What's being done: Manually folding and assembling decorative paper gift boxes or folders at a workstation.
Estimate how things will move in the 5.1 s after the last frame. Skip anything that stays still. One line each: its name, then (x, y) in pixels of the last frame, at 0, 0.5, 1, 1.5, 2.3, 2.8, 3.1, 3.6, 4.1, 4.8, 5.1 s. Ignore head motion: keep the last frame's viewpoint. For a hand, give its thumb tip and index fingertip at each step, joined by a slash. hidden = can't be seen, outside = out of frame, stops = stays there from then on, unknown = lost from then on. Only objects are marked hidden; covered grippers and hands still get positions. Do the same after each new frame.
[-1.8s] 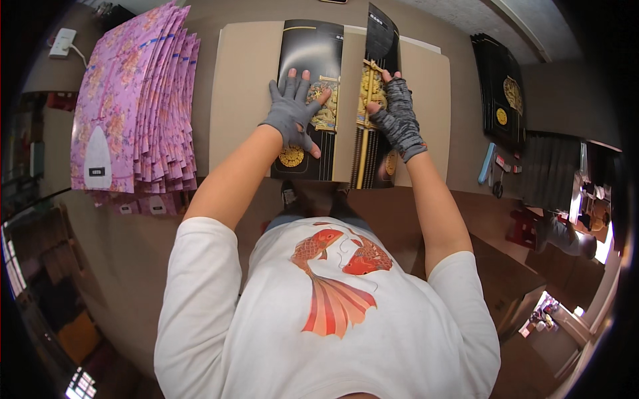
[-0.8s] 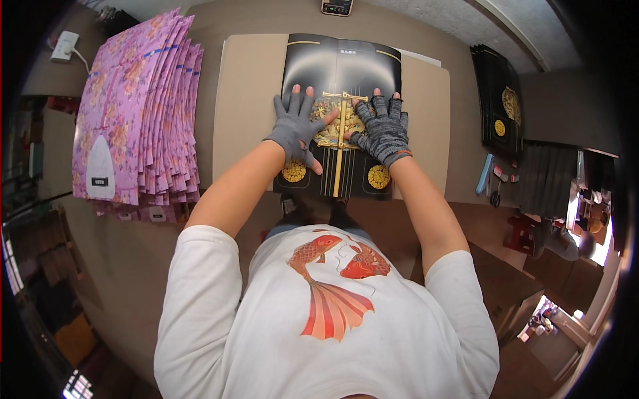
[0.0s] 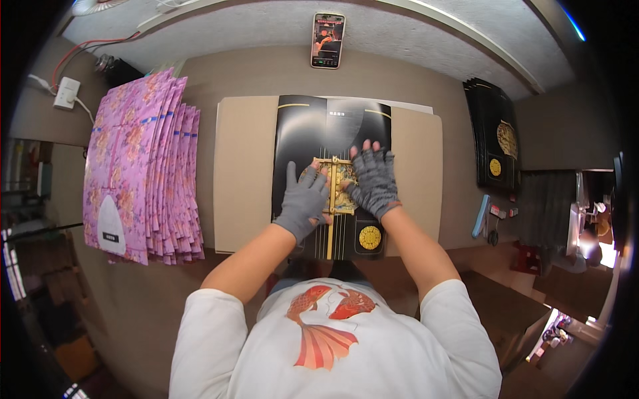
left hand: (329, 221)/(327, 179) (324, 214)/(324, 187) (328, 220)/(326, 180) (318, 142)/(330, 109) (297, 286)/(294, 251) (283, 254)/(269, 215) (291, 248)/(274, 209) (292, 247)/(276, 212) (326, 260)/(310, 218) (327, 256)/(318, 223) (329, 256)/(320, 223)
right hand: (344, 180)/(355, 145) (363, 151)/(375, 122) (335, 199)/(340, 179) (330, 201)/(337, 172) (334, 232)/(340, 204) (358, 261)/(372, 235) (380, 248)/(391, 233) (339, 190)/(338, 192) (329, 199)/(336, 202) (331, 202)/(338, 201) (320, 197)/(330, 177)

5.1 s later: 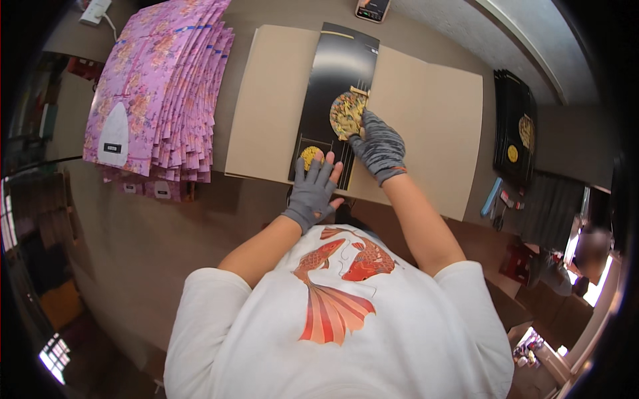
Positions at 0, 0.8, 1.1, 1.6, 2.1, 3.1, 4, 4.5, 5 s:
left hand: (341, 200)/(338, 163) (351, 216)/(341, 172) (330, 213)/(326, 195) (311, 122)/(304, 101) (343, 131)/(342, 98) (349, 152)/(354, 103) (352, 153)/(353, 106) (351, 153)/(353, 110) (348, 157)/(348, 119)
right hand: (345, 136)/(357, 119) (309, 19)/(316, 9) (266, 133)/(260, 109) (341, 196)/(335, 176) (436, 166)/(441, 133) (346, 187)/(356, 141) (349, 187)/(359, 141) (342, 181)/(357, 140) (397, 78)/(421, 64)

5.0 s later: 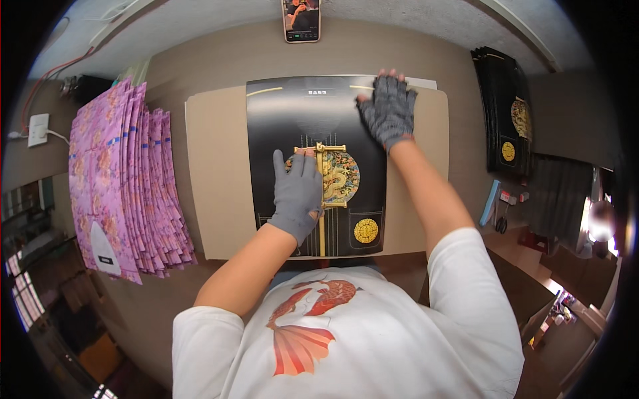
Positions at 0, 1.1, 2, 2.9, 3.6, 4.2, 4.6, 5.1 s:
black and gold paper jacket sheet: (319, 168) (320, 168) (329, 163) (424, 155) (519, 120) stops
black and gold paper jacket sheet: hidden hidden hidden (299, 177) (325, 160) (321, 167) (318, 168) (322, 182)
left hand: (320, 211)/(311, 169) (315, 197)/(312, 166) (269, 230)/(251, 211) (370, 250)/(366, 234) (227, 217)/(200, 208) (221, 217)/(199, 207) (212, 220)/(194, 211) (209, 233)/(193, 192)
right hand: (359, 98)/(384, 71) (349, 85)/(364, 56) (384, 235)/(401, 217) (434, 217)/(434, 213) (495, 168)/(490, 168) (419, 243)/(424, 210) (441, 234)/(436, 219) (470, 203)/(462, 182)

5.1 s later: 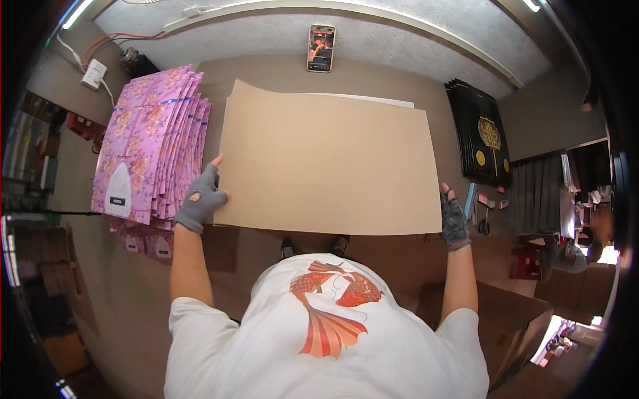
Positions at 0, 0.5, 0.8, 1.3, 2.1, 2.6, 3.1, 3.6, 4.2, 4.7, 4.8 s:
left hand: (230, 189)/(226, 155) (323, 185)/(318, 156) (311, 204)/(323, 155) (308, 209)/(322, 157) (312, 209)/(316, 150) (311, 210)/(319, 153) (323, 194)/(324, 165) (322, 192)/(322, 174) (317, 196)/(322, 160) (320, 108)/(320, 79) (318, 120)/(316, 89)
right hand: (448, 195)/(441, 184) (437, 175)/(434, 156) stops

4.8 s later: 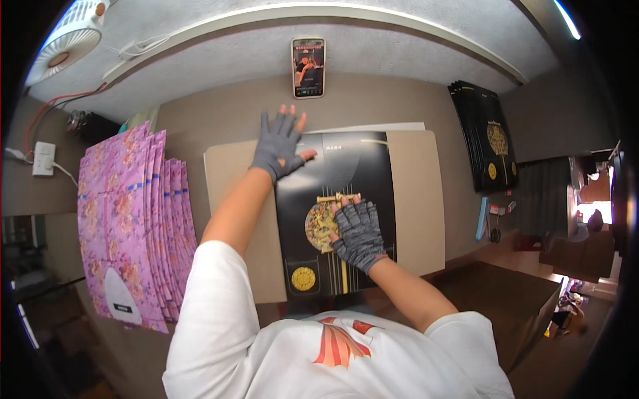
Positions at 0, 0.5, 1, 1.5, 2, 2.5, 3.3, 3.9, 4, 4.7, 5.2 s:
black and gold paper jacket sheet: (336, 214) (341, 220) (352, 224) (488, 160) (498, 138) stops
black and gold paper jacket sheet: hidden hidden hidden (336, 202) (336, 202) (333, 204) (338, 209) (354, 211) (356, 208) (346, 202) (338, 208)
left hand: (316, 156)/(306, 117) (321, 302)/(314, 270) (302, 266)/(299, 273) (355, 259)/(348, 248) (226, 267)/(196, 264) (240, 264)/(223, 268) (240, 285)/(220, 244) (345, 230)/(326, 197) (350, 237)/(328, 194) unknown
right hand: (336, 234)/(338, 203) (362, 255)/(375, 227) (405, 265)/(408, 250) (493, 206)/(491, 206) (487, 184)/(484, 183) (423, 265)/(434, 230) (458, 217)/(451, 202) (455, 240)/(451, 208) (454, 239)/(451, 208) (452, 233)/(452, 207) (349, 237)/(359, 194)

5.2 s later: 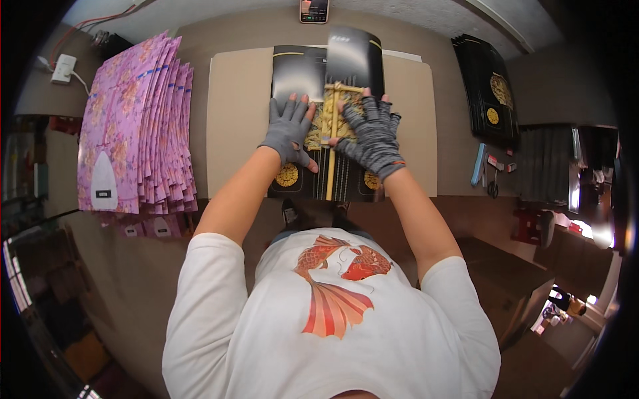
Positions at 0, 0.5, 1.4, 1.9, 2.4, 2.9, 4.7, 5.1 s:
black and gold paper jacket sheet: (329, 122) (329, 121) (328, 117) (330, 112) (332, 111) (324, 109) (503, 94) (500, 81)
left hand: (314, 170)/(312, 103) (316, 174)/(314, 103) (325, 163)/(323, 117) (320, 154)/(322, 119) (312, 157)/(323, 115) (309, 88)/(309, 55) (299, 165)/(292, 159) (281, 153)/(291, 167)

